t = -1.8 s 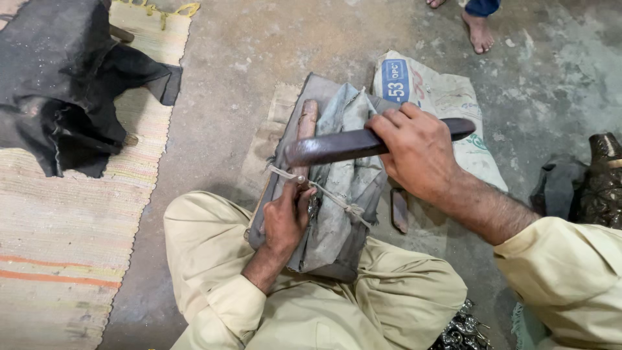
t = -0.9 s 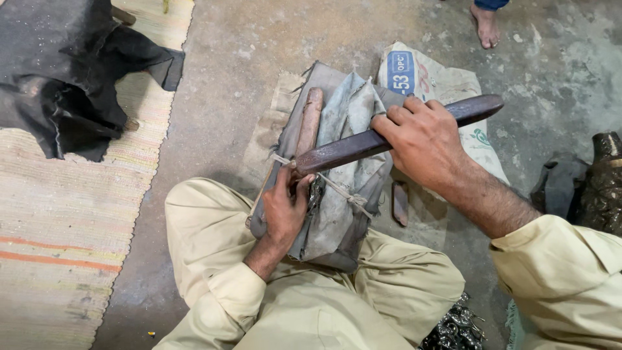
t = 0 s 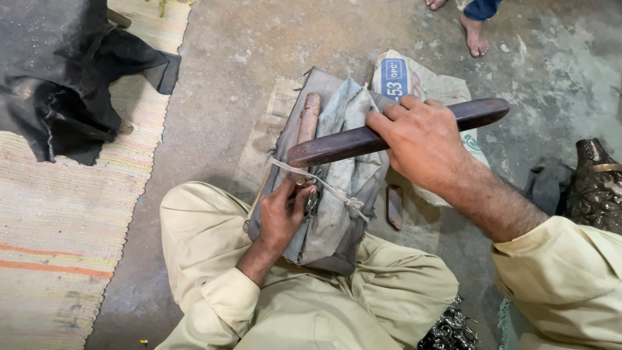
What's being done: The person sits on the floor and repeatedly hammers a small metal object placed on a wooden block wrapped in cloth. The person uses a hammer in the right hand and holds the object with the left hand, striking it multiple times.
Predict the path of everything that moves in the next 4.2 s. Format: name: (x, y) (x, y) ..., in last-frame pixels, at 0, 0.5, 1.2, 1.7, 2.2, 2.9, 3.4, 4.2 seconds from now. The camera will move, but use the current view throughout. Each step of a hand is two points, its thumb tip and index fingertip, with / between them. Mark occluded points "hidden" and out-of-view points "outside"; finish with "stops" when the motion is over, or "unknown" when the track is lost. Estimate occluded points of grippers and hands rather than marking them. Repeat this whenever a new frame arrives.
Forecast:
dark wooden mallet stick: (398, 132) (392, 151) (402, 153) (396, 152) (386, 145) (398, 149) (390, 149) (390, 150)
right hand: (393, 144)/(377, 122) (397, 158)/(383, 137) (395, 155)/(383, 146) (395, 161)/(378, 141) (390, 155)/(380, 134) (398, 158)/(387, 137) (391, 156)/(376, 137) (391, 163)/(379, 138)

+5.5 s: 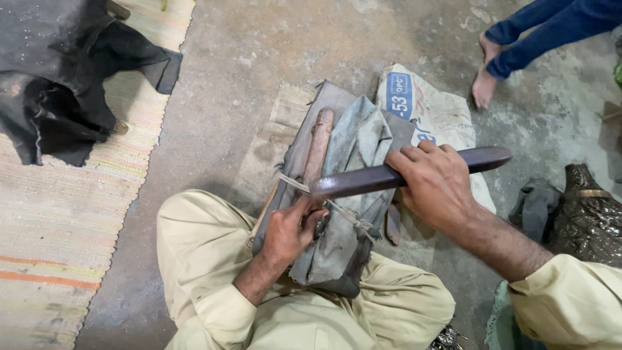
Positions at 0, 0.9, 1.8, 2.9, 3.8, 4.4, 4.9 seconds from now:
dark wooden mallet stick: (409, 173) (414, 172) (401, 194) (417, 191) (419, 181) (385, 215) (399, 218)
small rusty chisel: (314, 203) (319, 202) (300, 190) (329, 206) (329, 204) (332, 205) (323, 206)
small ornate metal hook: (322, 224) (321, 224) (319, 218) (320, 231) (319, 232) (310, 230) (301, 231)
left hand: (322, 212)/(316, 199) (319, 212)/(318, 200) (312, 202)/(309, 186) (330, 218)/(334, 199) (333, 218)/(331, 199) (328, 221)/(332, 201) (320, 223)/(324, 202)
right hand: (406, 182)/(395, 164) (410, 180)/(400, 163) (395, 215)/(399, 200) (405, 198)/(419, 182) (416, 193)/(422, 170) (377, 235)/(390, 204) (395, 226)/(401, 206)

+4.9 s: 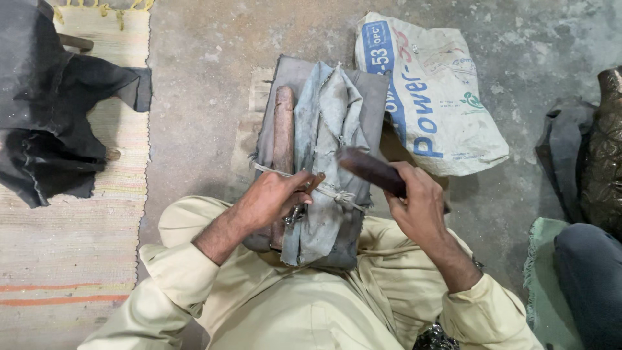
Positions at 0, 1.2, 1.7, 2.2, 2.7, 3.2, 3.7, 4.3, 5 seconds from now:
dark wooden mallet stick: (391, 180) (395, 204) (395, 209) (315, 203) (357, 196) (365, 191) (372, 188) (388, 163) (391, 144)
small rusty chisel: (312, 185) (320, 198) (318, 202) (265, 164) (283, 176) (310, 195) hidden hidden (311, 190)
small ornate metal hook: (294, 213) (292, 215) (289, 216) (291, 211) (313, 202) (318, 208) (309, 214) (316, 210) (323, 204)
left hand: (312, 202)/(312, 181) (307, 205)/(320, 192) (312, 216)/(317, 199) (279, 178)/(272, 168) (293, 192)/(289, 175) (312, 200)/(308, 187) (297, 202)/(293, 189) (305, 201)/(307, 193) (311, 195)/(311, 181)
right hand: (389, 189)/(390, 166) (395, 215)/(395, 192) (396, 218)/(393, 194) (302, 221)/(323, 201) (337, 216)/(346, 212) (362, 213)/(372, 193) (376, 188)/(366, 168) (384, 168)/(366, 153) (387, 156)/(372, 139)

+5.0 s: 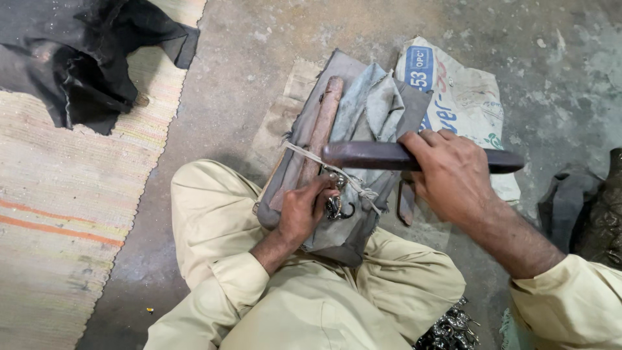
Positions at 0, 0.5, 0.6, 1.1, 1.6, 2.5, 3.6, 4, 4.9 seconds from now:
dark wooden mallet stick: (422, 157) (435, 152) (430, 148) (423, 148) (426, 158) (440, 162) (428, 150) (406, 135) (431, 163)
small rusty chisel: (328, 185) (328, 185) (330, 182) (331, 179) (330, 183) (336, 183) (332, 181) (333, 180) (351, 173)
left hand: (327, 190)/(331, 176) (334, 192)/(332, 178) (336, 192)/(331, 179) (333, 192)/(332, 171) (335, 192)/(329, 180) (338, 192)/(340, 178) (341, 192)/(333, 178) (341, 192)/(332, 176) (354, 183)/(356, 167)
right hand: (415, 168)/(405, 148) (411, 165)/(404, 140) (414, 162)/(405, 138) (413, 160)/(406, 136) (414, 172)/(405, 148) (429, 170)/(418, 149) (414, 163)/(403, 138) (411, 155)/(398, 132) (426, 172)/(435, 149)

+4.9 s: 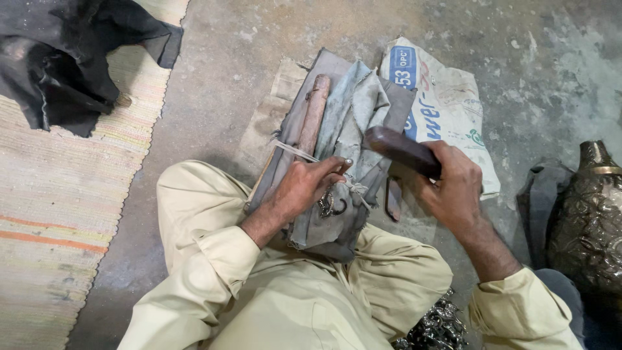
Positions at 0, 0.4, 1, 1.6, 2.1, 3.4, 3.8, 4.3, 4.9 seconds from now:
dark wooden mallet stick: (418, 158) (428, 159) (439, 167) (431, 151) (433, 164) (434, 157) (430, 137) (428, 154) (420, 174)
small rusty chisel: (341, 170) (343, 169) (344, 168) (345, 167) (340, 161) (348, 161) (349, 157) (348, 159) (336, 150)
left hand: (345, 180)/(345, 164) (342, 182)/(346, 162) (343, 180)/(347, 159) (343, 180)/(344, 161) (338, 174)/(342, 155) (348, 175)/(347, 154) (348, 172)/(348, 151) (342, 175)/(344, 153) (335, 168)/(338, 150)
right hand: (413, 167)/(421, 145) (425, 172)/(428, 148) (433, 172)/(432, 147) (430, 172)/(427, 148) (426, 171)/(426, 152) (429, 164)/(427, 140) (428, 165)/(423, 141) (424, 164)/(422, 141) (414, 184)/(408, 164)

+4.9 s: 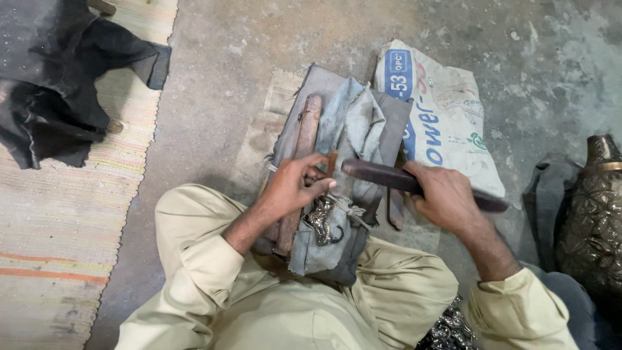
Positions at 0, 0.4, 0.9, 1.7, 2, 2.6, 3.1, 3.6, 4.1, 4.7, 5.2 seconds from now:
dark wooden mallet stick: (420, 185) (356, 219) (319, 195) (384, 198) (403, 191) (406, 193) (416, 185) (421, 196) (424, 168) (403, 170) (411, 153)
small rusty chisel: (331, 165) (322, 183) (282, 168) (332, 179) (330, 178) (324, 177) (332, 183) (318, 173) (326, 182) (330, 166) (327, 166)
small ornate metal hook: (322, 218) (318, 218) (305, 208) (305, 213) (304, 209) (305, 207) (312, 208) (314, 203) (317, 207) (315, 210) (310, 212)
left hand: (332, 184)/(334, 165) (317, 199)/(319, 180) (298, 178)/(302, 161) (321, 189)/(329, 173) (311, 187)/(326, 172) (310, 191)/(324, 172) (312, 192)/(334, 174) (320, 180)/(321, 166) (321, 192)/(326, 173) (332, 182)/(328, 161) (328, 184)/(324, 167)
right hand: (414, 195)/(407, 174) (336, 242)/(342, 238) (304, 221)/(317, 215) (373, 212)/(387, 196) (398, 203)/(402, 180) (404, 200)/(404, 179) (412, 193)/(420, 171) (415, 205)/(414, 184) (407, 175)/(423, 161) (394, 183)/(402, 164) (402, 162)/(397, 140)

